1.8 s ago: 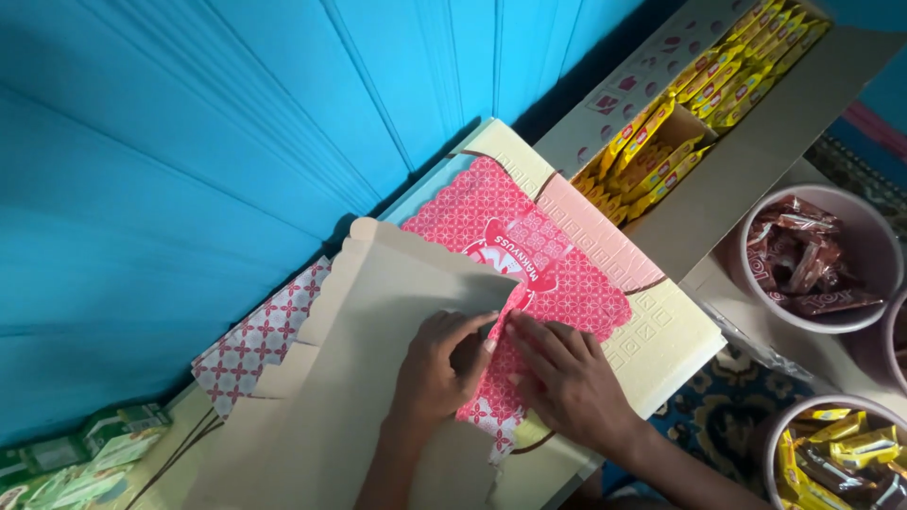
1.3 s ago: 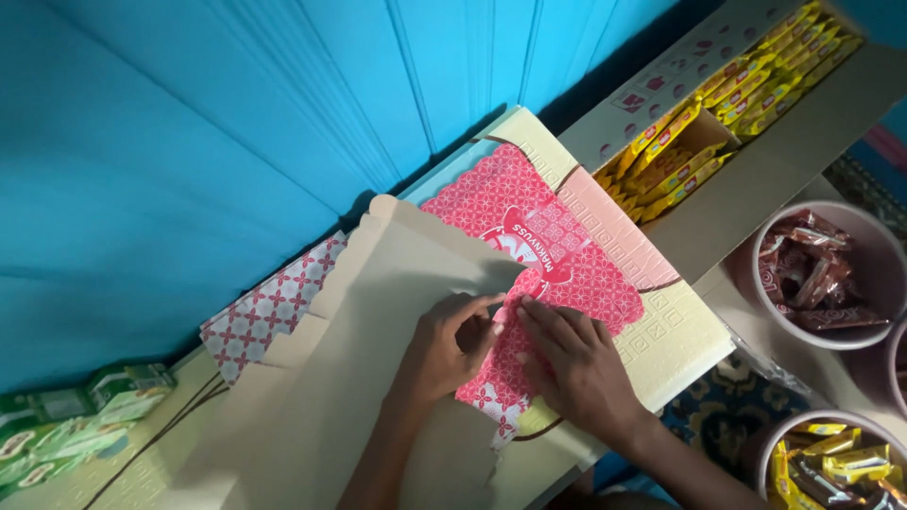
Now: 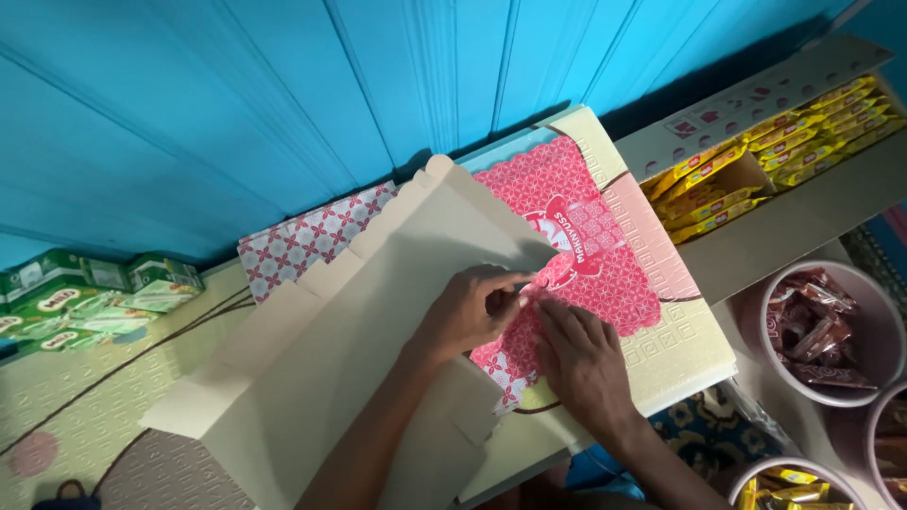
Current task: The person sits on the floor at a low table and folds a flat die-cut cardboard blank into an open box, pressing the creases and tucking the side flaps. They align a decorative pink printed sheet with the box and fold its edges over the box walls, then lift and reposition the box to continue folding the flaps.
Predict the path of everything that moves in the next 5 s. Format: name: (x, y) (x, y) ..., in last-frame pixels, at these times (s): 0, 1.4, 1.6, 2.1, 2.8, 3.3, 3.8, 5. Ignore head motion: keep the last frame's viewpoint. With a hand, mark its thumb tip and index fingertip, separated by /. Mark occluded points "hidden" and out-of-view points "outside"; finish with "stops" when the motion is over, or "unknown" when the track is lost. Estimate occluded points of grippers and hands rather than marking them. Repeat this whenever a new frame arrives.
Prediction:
right hand: (539, 342)/(539, 307) (540, 355)/(526, 323) (544, 364)/(522, 329) (536, 370)/(514, 339) (517, 385)/(497, 358) (515, 387)/(497, 361) (536, 362)/(513, 337) (566, 321)/(538, 308)

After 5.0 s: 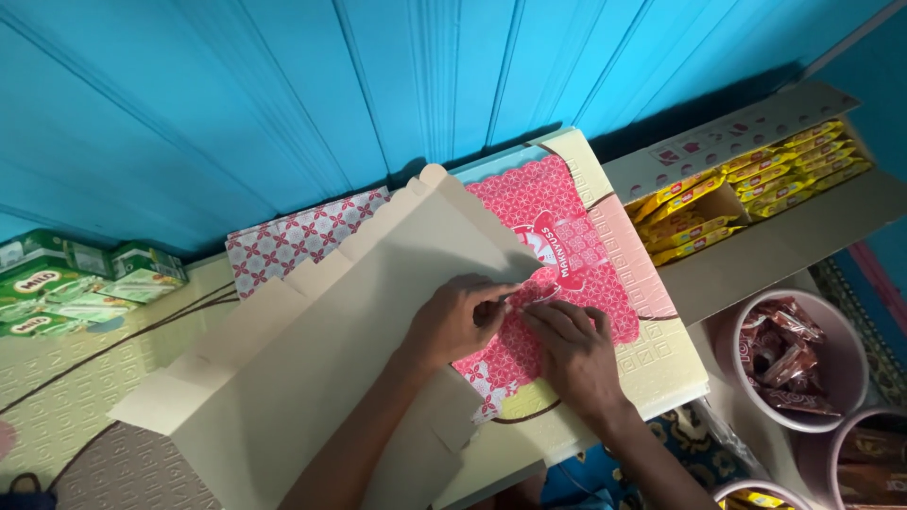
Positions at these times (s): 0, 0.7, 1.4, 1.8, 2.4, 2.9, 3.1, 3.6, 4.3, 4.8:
die-cut cardboard box blank with pink printed side: (343, 357) (344, 357) (345, 356) (343, 357) (345, 360) (344, 353) (347, 354) (335, 389) (361, 356) (313, 410)
left hand: (506, 312)/(515, 294) (507, 312)/(513, 293) (500, 309)/(515, 288) (498, 310)/(513, 289) (497, 311)/(511, 287) (493, 310)/(508, 287) (497, 316)/(511, 289) (443, 309)/(441, 271) outside/(208, 467) outside/(506, 491)
right hand: (548, 331)/(520, 317) (559, 323)/(533, 301) (540, 341)/(520, 313) (529, 354)/(510, 323) (506, 376)/(488, 353) (494, 395)/(471, 368) (501, 394)/(473, 366) (482, 343)/(490, 321) (502, 268)/(506, 238) (232, 257)/(174, 270)

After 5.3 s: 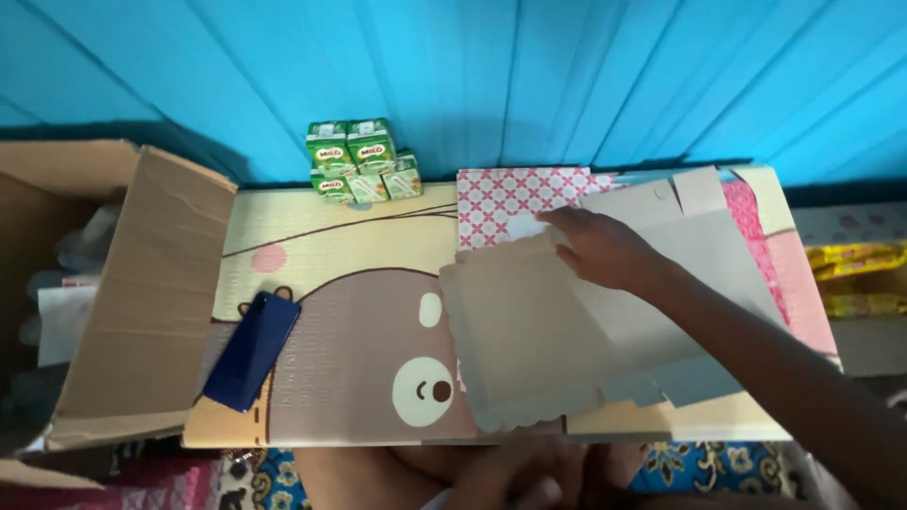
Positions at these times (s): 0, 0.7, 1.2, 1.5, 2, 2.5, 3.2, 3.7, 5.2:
die-cut cardboard box blank with pink printed side: (624, 319) (633, 301) stops
left hand: (540, 481)/(552, 436) (483, 319)/(477, 291) (485, 323)/(479, 281) (486, 325)/(482, 282) (490, 328)/(495, 286) (525, 313)/(519, 296) (537, 311)/(531, 284) (543, 320)/(545, 276) (486, 277)/(489, 259)
right hand: (560, 251)/(541, 217) (506, 268)/(490, 251) (493, 278)/(490, 272) (493, 271)/(492, 269) (511, 274)/(511, 270) (535, 254)/(530, 254) (549, 245)/(546, 245) (559, 249)/(561, 248) (530, 267)/(530, 265)

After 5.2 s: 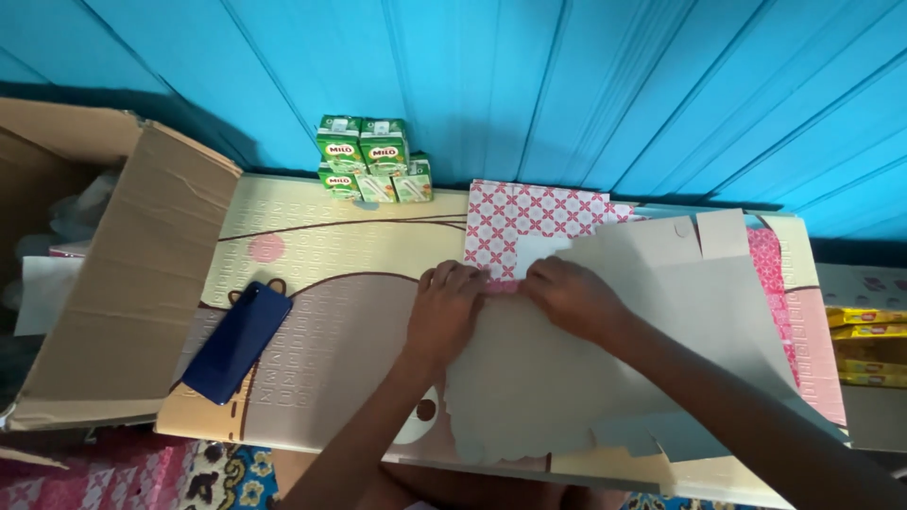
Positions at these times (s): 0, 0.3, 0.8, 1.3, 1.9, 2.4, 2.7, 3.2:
die-cut cardboard box blank with pink printed side: (631, 344) (636, 343) (635, 348) (633, 351) (634, 350) (635, 354) (625, 369) (630, 377)
right hand: (530, 292)/(530, 290) (518, 292)/(516, 290) (510, 294)/(513, 292) (531, 294)/(534, 292) (556, 292)/(552, 291) (559, 291)/(555, 290) (562, 296)/(559, 294) (563, 303)/(559, 299)

